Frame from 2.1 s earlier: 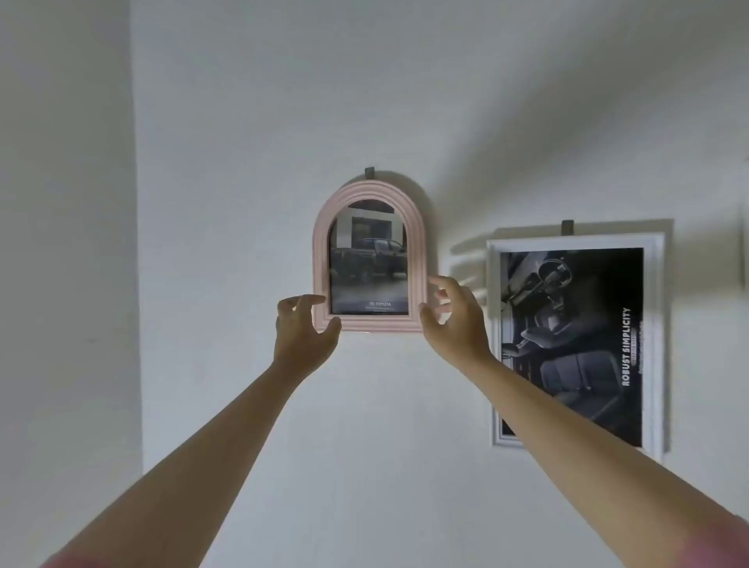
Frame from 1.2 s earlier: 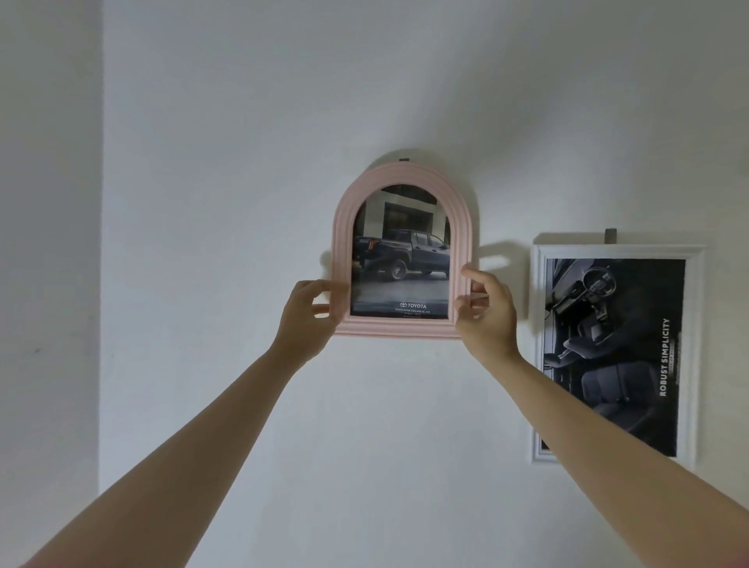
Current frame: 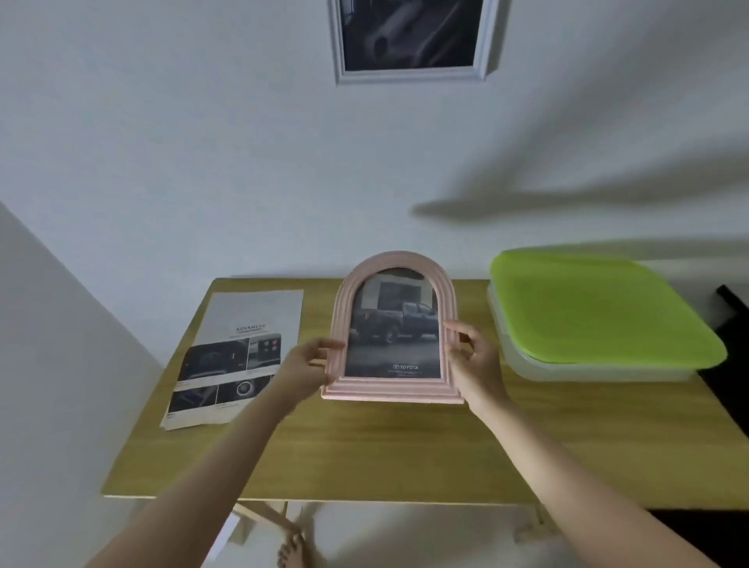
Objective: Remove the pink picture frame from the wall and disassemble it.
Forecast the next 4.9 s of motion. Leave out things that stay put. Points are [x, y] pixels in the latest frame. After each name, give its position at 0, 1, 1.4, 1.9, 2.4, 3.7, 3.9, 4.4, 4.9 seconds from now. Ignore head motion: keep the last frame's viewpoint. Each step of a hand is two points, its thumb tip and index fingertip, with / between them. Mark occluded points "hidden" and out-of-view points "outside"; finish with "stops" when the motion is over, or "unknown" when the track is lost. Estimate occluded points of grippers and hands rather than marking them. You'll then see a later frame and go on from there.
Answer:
pink arched picture frame: [394, 329] [407, 342] [396, 355] [393, 385] [397, 396] [397, 392] [398, 392] [397, 394] [390, 396]
brown arched backing board: hidden hidden [397, 356] [393, 385] [397, 396] [398, 397] [399, 395] [398, 393] [389, 391]
left hand: [326, 384]/[344, 350] [424, 296]/[416, 284] [349, 326]/[351, 308] [357, 423]/[341, 367] [363, 436]/[347, 381] [367, 468]/[343, 382] [368, 468]/[344, 381] [367, 469]/[348, 383] [353, 475]/[344, 385]
right hand: [454, 349]/[443, 325] [412, 347]/[415, 324] [432, 354]/[441, 333] [424, 381]/[440, 351] [420, 398]/[442, 374] [388, 352]/[392, 329] [390, 350]/[394, 327] [394, 347]/[394, 323] [387, 345]/[388, 322]

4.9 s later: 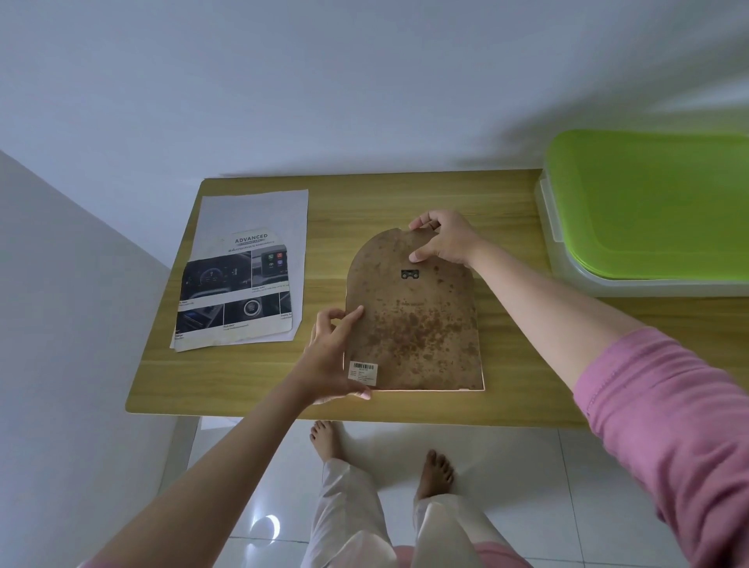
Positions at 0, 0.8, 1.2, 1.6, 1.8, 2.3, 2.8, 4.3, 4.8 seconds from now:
pink arched picture frame: [413, 319] [375, 303] [356, 296] stops
brown arched backing board: [412, 313] [374, 299] [363, 283] [473, 298] [502, 315] stops
left hand: [374, 399]/[360, 305] [342, 379]/[320, 292] [328, 362]/[308, 274] [440, 377]/[412, 288] [473, 391]/[440, 310] [466, 385]/[445, 326] [369, 346]/[351, 322] [331, 347]/[307, 322] [331, 348]/[307, 321]
right hand: [409, 259]/[410, 231] [412, 331]/[424, 303] [398, 317]/[415, 279] [508, 332]/[526, 292] [538, 348]/[552, 311] [530, 353]/[543, 319] [444, 309]/[448, 286] [375, 271]/[382, 232] [396, 300]/[385, 281]

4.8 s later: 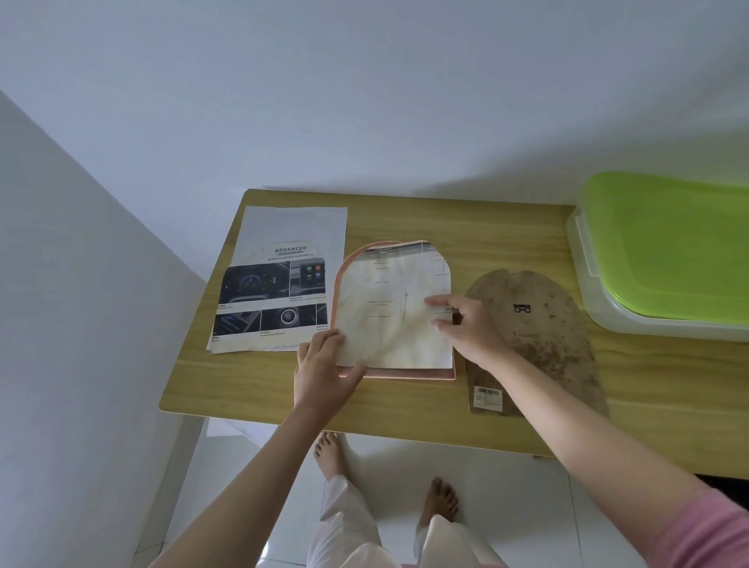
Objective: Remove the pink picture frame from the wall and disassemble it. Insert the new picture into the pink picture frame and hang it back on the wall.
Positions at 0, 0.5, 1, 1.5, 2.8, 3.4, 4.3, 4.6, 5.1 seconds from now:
arched picture of dark Toyota pickup: [394, 307] [453, 318] [624, 432] [676, 416] [691, 404] stops
arched picture of silver truck with dashboard print on reverse: [272, 296] [272, 296] [272, 296] [272, 296] [272, 296] [273, 299] [274, 299] [271, 293] [312, 285]
left hand: [366, 363]/[343, 334] [405, 359]/[401, 336] [588, 455]/[588, 433] [652, 445]/[636, 397] [413, 338]/[407, 321] [242, 325]/[226, 302] [243, 329]/[228, 299] [243, 331]/[228, 299] [266, 305]/[264, 291]
right hand: [433, 321]/[424, 302] [501, 341]/[495, 315] [702, 456]/[702, 431] outside [477, 314]/[469, 302] [297, 296]/[315, 275] [296, 311]/[301, 276] [291, 296]/[290, 267] [339, 289]/[339, 254]

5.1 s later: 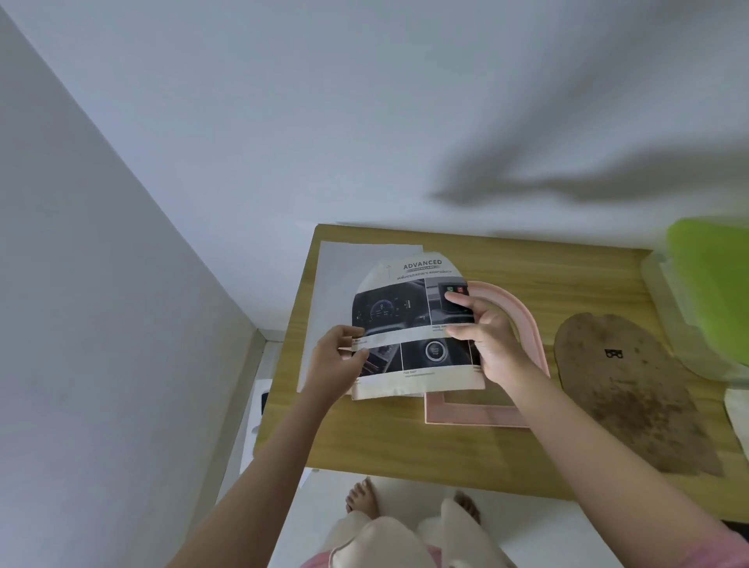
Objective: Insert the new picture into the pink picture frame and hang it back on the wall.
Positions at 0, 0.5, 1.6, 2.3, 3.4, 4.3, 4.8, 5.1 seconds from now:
brown arched backing board: [632, 392] [632, 392] [632, 392] [625, 392] [499, 359] [484, 353] stops
arched picture of silver truck with dashboard print on reverse: [414, 328] [490, 361] [495, 355] [504, 360] hidden hidden hidden hidden
left hand: [366, 348]/[364, 333] [443, 373]/[438, 356] [475, 375]/[456, 358] [616, 423]/[586, 402] [461, 391]/[451, 365] [442, 397]/[432, 367] stops
right hand: [446, 334]/[444, 298] [526, 363]/[530, 333] [545, 361]/[550, 333] [657, 414]/[661, 387] [527, 367]/[544, 337] [513, 374]/[526, 338] [515, 377]/[525, 348] [518, 372]/[529, 338]

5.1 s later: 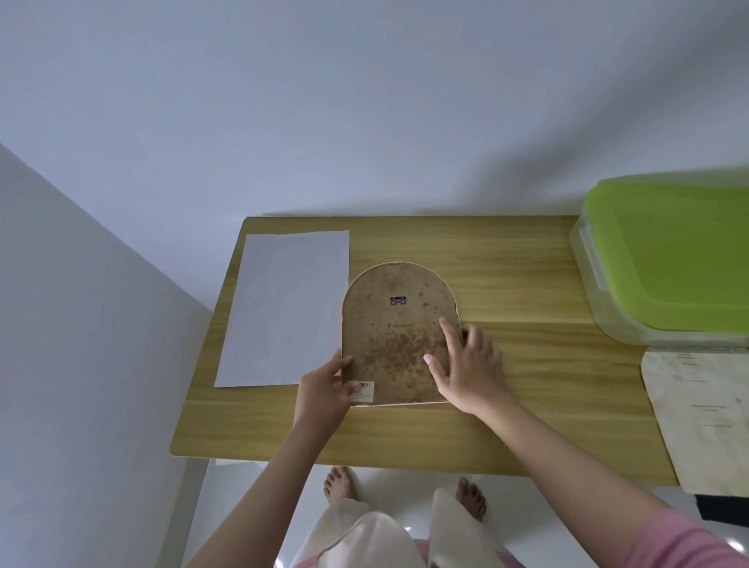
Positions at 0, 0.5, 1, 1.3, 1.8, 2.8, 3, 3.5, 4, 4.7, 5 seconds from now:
pink arched picture frame: [403, 336] [403, 337] [404, 336] [404, 336] [404, 336] [401, 337] [410, 330] [430, 214] [406, 135] [392, 60] outside
brown arched backing board: [403, 336] [403, 337] [404, 336] [404, 335] [404, 336] [401, 337] [409, 330] [436, 215] hidden hidden hidden
arched picture of silver truck with dashboard print on reverse: hidden hidden hidden hidden hidden hidden hidden hidden [399, 123] [390, 55] outside
left hand: [356, 386]/[350, 357] [350, 394]/[347, 357] [352, 390]/[349, 353] [359, 383]/[352, 349] [388, 334]/[372, 274] [392, 382]/[356, 323] [387, 361]/[359, 316] [387, 258]/[382, 207] [447, 227]/[451, 146] [276, 126]/[275, 85] outside
right hand: [429, 352]/[447, 316] [428, 356]/[445, 328] [413, 329]/[432, 294] [413, 328]/[427, 287] [415, 327]/[428, 286] [413, 373]/[440, 328] [416, 363]/[445, 324] [446, 240]/[480, 203] [447, 99]/[460, 16] outside outside

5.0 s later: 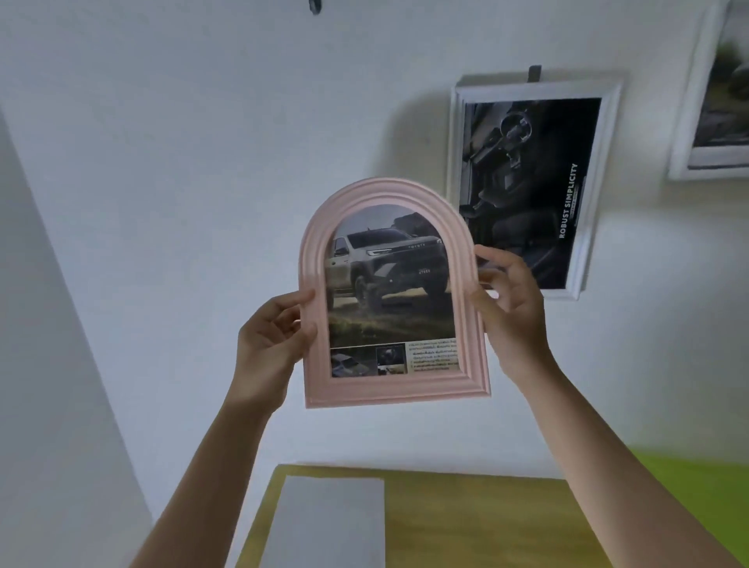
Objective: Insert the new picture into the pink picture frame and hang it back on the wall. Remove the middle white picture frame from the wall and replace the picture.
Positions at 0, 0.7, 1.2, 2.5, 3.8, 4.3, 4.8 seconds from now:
pink arched picture frame: [391, 294] [324, 98] [323, 120] [323, 127] stops
arched picture of silver truck with dashboard print on reverse: [390, 293] [325, 97] [322, 119] [322, 126] stops
white rectangular frame with car interior picture: [529, 190] [529, 190] [529, 190] [529, 190] [530, 203] [540, 244] [499, 451]
left hand: [313, 326]/[314, 296] [260, 149]/[250, 93] [268, 164]/[260, 118] [285, 177]/[271, 142] [458, 239]/[462, 215] [458, 288]/[460, 260] [408, 495]/[408, 463]
right hand: [463, 283]/[474, 251] [396, 115]/[393, 89] [384, 137]/[379, 112] [407, 168]/[409, 130] [591, 240]/[587, 224] [615, 267]/[612, 248] [584, 455]/[571, 441]

